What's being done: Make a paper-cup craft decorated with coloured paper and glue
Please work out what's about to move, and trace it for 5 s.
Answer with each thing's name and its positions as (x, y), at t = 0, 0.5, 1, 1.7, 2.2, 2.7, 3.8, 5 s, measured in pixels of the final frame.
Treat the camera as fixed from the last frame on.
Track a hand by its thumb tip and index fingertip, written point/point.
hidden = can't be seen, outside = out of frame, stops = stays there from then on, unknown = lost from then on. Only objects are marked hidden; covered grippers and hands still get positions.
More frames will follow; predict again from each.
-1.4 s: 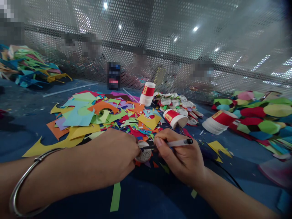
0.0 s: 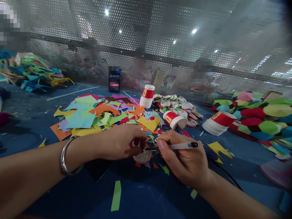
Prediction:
clear pen with black ends: (172, 147) (172, 148) (172, 148) (172, 148) (170, 148) (165, 147) (162, 143) (161, 159)
left hand: (138, 149)/(143, 151) (137, 145)/(141, 144) (122, 159)/(127, 164) (116, 171)/(117, 178) (125, 175)/(126, 163) (128, 180)/(127, 168) (128, 176)/(143, 164) (140, 148)/(137, 154)
right hand: (160, 143)/(157, 148) (160, 144)/(157, 150) (160, 143)/(157, 149) (160, 145)/(157, 150) (158, 144)/(155, 149) (155, 143)/(152, 148) (153, 142)/(151, 150) (151, 153)/(145, 157)

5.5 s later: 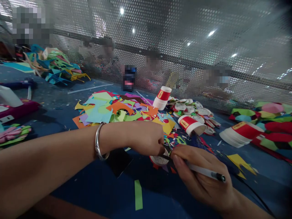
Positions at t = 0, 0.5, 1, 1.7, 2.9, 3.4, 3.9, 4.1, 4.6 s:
clear pen with black ends: (190, 167) (198, 163) (194, 163) (197, 162) (213, 163) (215, 164) stops
left hand: (163, 151)/(156, 157) (163, 151)/(152, 155) (163, 152)/(154, 156) (159, 152)/(158, 157) (158, 150)/(163, 152) (158, 148)/(161, 148) (159, 149)/(160, 149) stops
right hand: (177, 156)/(173, 162) (183, 153)/(178, 159) (180, 154)/(175, 160) (184, 153)/(178, 159) (195, 153)/(189, 158) (196, 152)/(191, 160) (196, 153)/(193, 161) stops

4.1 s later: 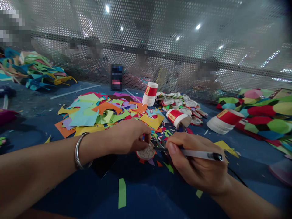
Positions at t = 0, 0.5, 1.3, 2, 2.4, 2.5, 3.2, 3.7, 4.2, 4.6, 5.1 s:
clear pen with black ends: (187, 153) (188, 154) (181, 152) (173, 151) (170, 152) (170, 151) (174, 147) (173, 148) (172, 146) (183, 143) (187, 142)
left hand: (146, 145)/(147, 145) (145, 144)/(146, 143) (146, 145)/(148, 145) (144, 145)/(148, 145) (144, 144)/(148, 145) (144, 144)/(148, 144) (144, 145)/(148, 144) (144, 145)/(147, 144) (144, 145)/(148, 145) (145, 144)/(147, 143) (127, 137)/(129, 137)
right hand: (172, 143)/(170, 152) (172, 144)/(170, 152) (167, 145)/(163, 152) (161, 146)/(158, 151) (159, 145)/(155, 150) (158, 145)/(154, 149) (164, 141)/(160, 146) (162, 142)/(158, 147) (162, 141)/(159, 145) (169, 138)/(165, 141) (174, 136)/(169, 140)

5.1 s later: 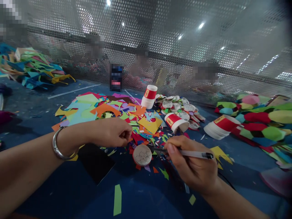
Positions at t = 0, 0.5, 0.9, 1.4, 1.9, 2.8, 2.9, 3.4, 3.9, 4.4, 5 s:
clear pen with black ends: (182, 153) (183, 146) (182, 146) (180, 150) (171, 152) (166, 150) (165, 149) (164, 148) (164, 149) (164, 152) (165, 151)
left hand: (124, 142)/(126, 142) (135, 163)/(146, 142) (147, 173)/(143, 145) (146, 166)/(147, 149) (146, 167)/(148, 149) (145, 166)/(146, 150) (144, 166)/(146, 151) (145, 165)/(146, 150) stops
right hand: (170, 146)/(166, 150) (171, 144)/(165, 143) (171, 143)/(164, 142) (169, 147)/(163, 150) (162, 148)/(156, 153) (157, 148)/(151, 151) (157, 147)/(151, 151) (156, 146)/(151, 151) (156, 146)/(150, 150) (156, 150)/(149, 154) (156, 148)/(150, 151)

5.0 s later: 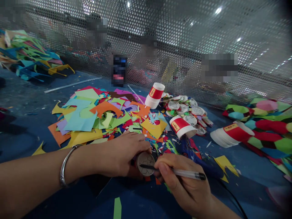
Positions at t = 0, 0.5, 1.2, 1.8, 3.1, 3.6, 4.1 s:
clear pen with black ends: (173, 172) (173, 173) (174, 172) (179, 174) (171, 169) (177, 167) (177, 168)
right hand: (162, 165)/(156, 169) (163, 167)/(156, 172) (165, 166)/(157, 172) (170, 169)/(161, 172) (161, 164)/(155, 171) (166, 162)/(159, 166) (166, 164)/(160, 168)

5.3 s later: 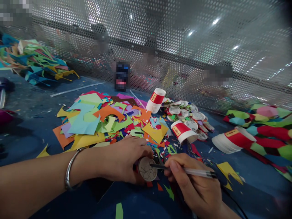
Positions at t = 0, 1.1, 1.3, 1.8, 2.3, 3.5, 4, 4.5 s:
clear pen with black ends: (183, 170) (178, 172) stops
right hand: (172, 165)/(166, 167) (168, 167)/(160, 167) (167, 166)/(160, 167) (169, 167)/(161, 168) (167, 165)/(159, 168) (170, 166)/(163, 170) stops

